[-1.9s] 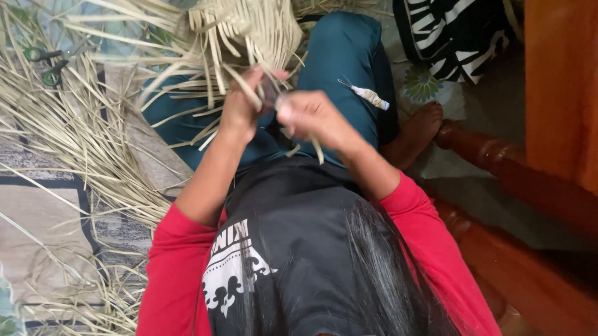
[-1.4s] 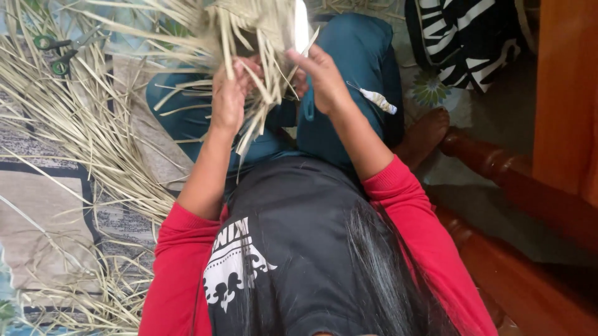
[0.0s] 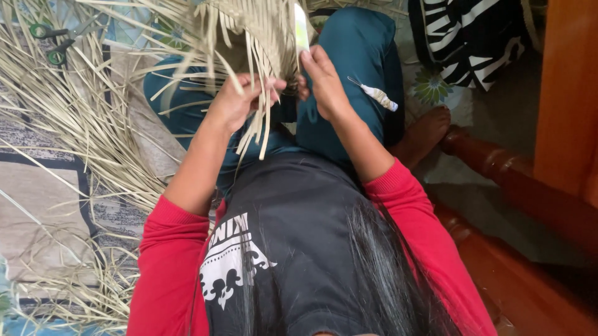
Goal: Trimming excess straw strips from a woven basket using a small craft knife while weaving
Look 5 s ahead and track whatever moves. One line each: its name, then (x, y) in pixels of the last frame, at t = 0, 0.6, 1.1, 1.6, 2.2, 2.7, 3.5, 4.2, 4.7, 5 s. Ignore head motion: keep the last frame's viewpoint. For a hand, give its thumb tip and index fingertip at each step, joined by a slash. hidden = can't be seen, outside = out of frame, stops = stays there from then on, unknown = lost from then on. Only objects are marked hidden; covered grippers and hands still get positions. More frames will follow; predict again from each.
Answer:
woven straw basket: (256, 33) (265, 25) (265, 27) (264, 28) (264, 29) (264, 28) (269, 29) (268, 29) (268, 32) (263, 30)
small knife with teal handle: (304, 49) (300, 100) (297, 97) (280, 132) (299, 95) (301, 96) (288, 99) (292, 101) (288, 106) (276, 115)
left hand: (269, 83)/(278, 85) (279, 56)/(289, 50) (281, 60)/(293, 59) (292, 63)/(301, 65) (278, 56)/(294, 43) (281, 61)/(301, 45) (280, 66)/(303, 65) (271, 63)/(296, 67) (279, 72)/(297, 78) (271, 66)/(289, 73)
right hand: (305, 54)/(303, 63) (296, 103)/(297, 112) (297, 100)/(301, 115) (287, 137)/(281, 141) (292, 107)/(290, 104) (299, 96)/(296, 113) (288, 99)/(294, 121) (293, 99)/(297, 120) (288, 105)/(294, 128) (279, 131)/(277, 139)

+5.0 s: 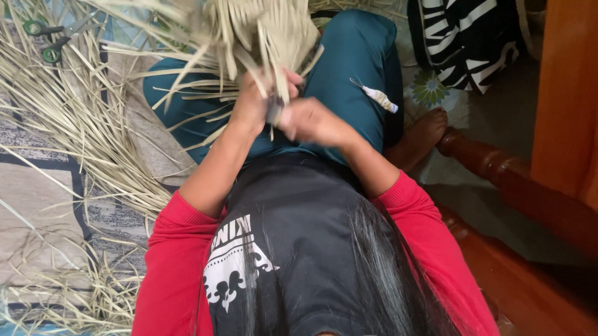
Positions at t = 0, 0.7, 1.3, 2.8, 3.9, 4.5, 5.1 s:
woven straw basket: (266, 30) (269, 35) (263, 36) (260, 34) (254, 30) stops
small knife with teal handle: (278, 114) (336, 14) (295, 48) (293, 52) (297, 43) (309, 66) (306, 94)
left hand: (274, 66)/(291, 73) (234, 65)/(245, 56) (274, 95)/(258, 66) (265, 70)/(260, 76) (280, 76)/(269, 79) (279, 55)/(272, 61) (281, 50)/(277, 57)
right hand: (281, 130)/(279, 138) (328, 20)/(321, 6) (288, 53)/(280, 33) (285, 57)/(279, 38) (296, 42)/(282, 39) (307, 72)/(307, 70) (295, 96)/(299, 97)

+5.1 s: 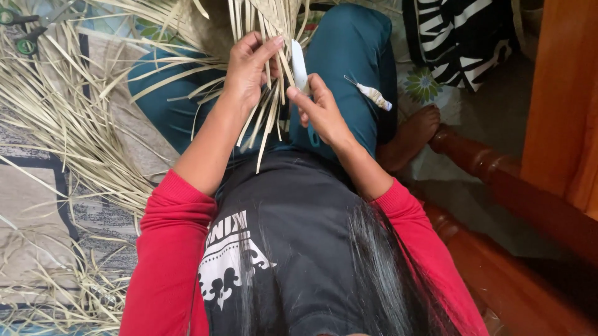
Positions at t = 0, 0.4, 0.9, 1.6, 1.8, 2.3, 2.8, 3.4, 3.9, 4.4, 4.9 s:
small knife with teal handle: (304, 89) (302, 89) (299, 90) (317, 71) (297, 84) (291, 87) (272, 106) (297, 83) (290, 79) (290, 79) (257, 129)
left hand: (278, 41)/(273, 49) (276, 39)/(272, 44) (276, 40)/(272, 46) (274, 43)/(269, 49) (273, 39)/(269, 50) (273, 39)/(270, 47) (276, 45)/(270, 57) (272, 40)/(282, 47) (270, 34)/(284, 39) (271, 35)/(287, 44) (273, 41)/(282, 47)
right hand: (293, 90)/(297, 91) (299, 83)/(295, 94) (297, 89)/(295, 100) (305, 76)/(307, 72) (293, 85)/(293, 94) (288, 86)/(288, 98) (272, 113)/(274, 120) (278, 91)/(287, 84) (288, 79)/(288, 92) (288, 79)/(288, 97) (260, 134)/(267, 143)

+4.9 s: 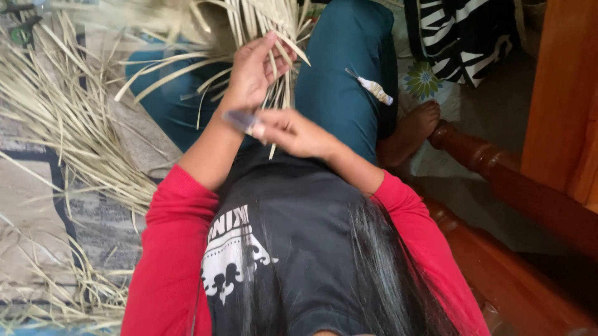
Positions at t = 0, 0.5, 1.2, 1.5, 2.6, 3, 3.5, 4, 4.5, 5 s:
woven straw basket: (257, 14) (239, 14) outside outside outside outside outside outside outside outside
small knife with teal handle: (256, 127) (303, 81) (294, 76) (294, 56) (289, 68) (284, 72) (285, 71) (288, 68) stops
left hand: (270, 36)/(280, 43) (235, 41)/(252, 33) (276, 45)/(280, 33) (226, 30)/(240, 23) (235, 32)/(245, 31) (237, 36)/(239, 53) (250, 44)/(256, 46) (242, 33)/(247, 50) (226, 19)/(273, 49) (263, 39)/(274, 45)
right hand: (258, 132)/(266, 141) (292, 79)/(295, 78) (279, 78)/(280, 72) (278, 69)/(285, 65) (273, 82)/(276, 75) (268, 86)/(273, 77) (270, 84)/(275, 77) (274, 78)/(279, 75) (275, 73)/(275, 64) (277, 78)/(279, 70)

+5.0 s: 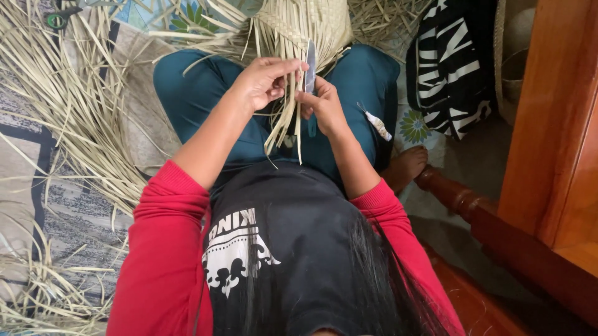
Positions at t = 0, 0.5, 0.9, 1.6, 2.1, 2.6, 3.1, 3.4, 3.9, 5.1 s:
small knife with teal handle: (309, 89) (314, 91) (320, 87) (325, 96) (312, 119) (323, 101) (324, 100) (324, 102) (332, 101) (338, 89)
left hand: (297, 61)/(304, 68) (295, 55)/(298, 56) (300, 54)/(303, 54) (306, 59)/(311, 60) (304, 64)/(305, 64) (307, 67)/(313, 64) (310, 61)/(313, 61) (310, 62)/(315, 66) (324, 74)/(330, 71) (323, 70)/(328, 70)
right hand: (298, 96)/(301, 89) (330, 76)/(309, 91) (319, 88)/(317, 98) (326, 97)/(326, 117) (311, 123)/(321, 133) (314, 108)/(317, 106) (324, 101)/(325, 114) (325, 105)/(327, 115) (332, 106)/(333, 119) (317, 105)/(331, 97)

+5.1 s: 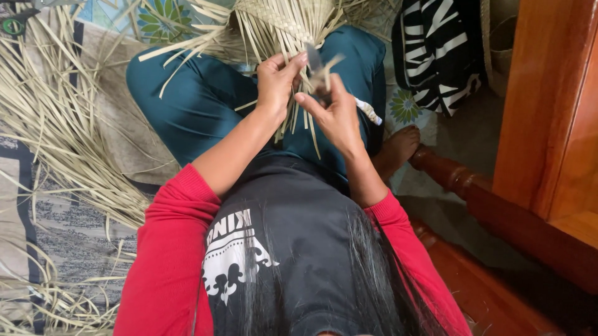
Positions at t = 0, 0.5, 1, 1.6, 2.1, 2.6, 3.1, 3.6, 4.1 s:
small knife with teal handle: (320, 78) (315, 86) (314, 83) (313, 83) (299, 97) (316, 81) (310, 85) stops
left hand: (303, 59)/(308, 58) (299, 59)/(305, 53) (298, 54)/(302, 49) (294, 53)/(300, 50) (301, 63)/(307, 67) (285, 44)/(312, 45) (284, 43)/(309, 33) (288, 44)/(306, 31) (286, 47)/(310, 38)
right hand: (298, 98)/(312, 88) (311, 88)/(317, 104) (318, 83)/(314, 102) (312, 85)/(317, 109) (301, 100)/(305, 117) (303, 95)/(313, 99) (301, 93)/(311, 106) (305, 90)/(304, 104) (310, 88)/(309, 108)

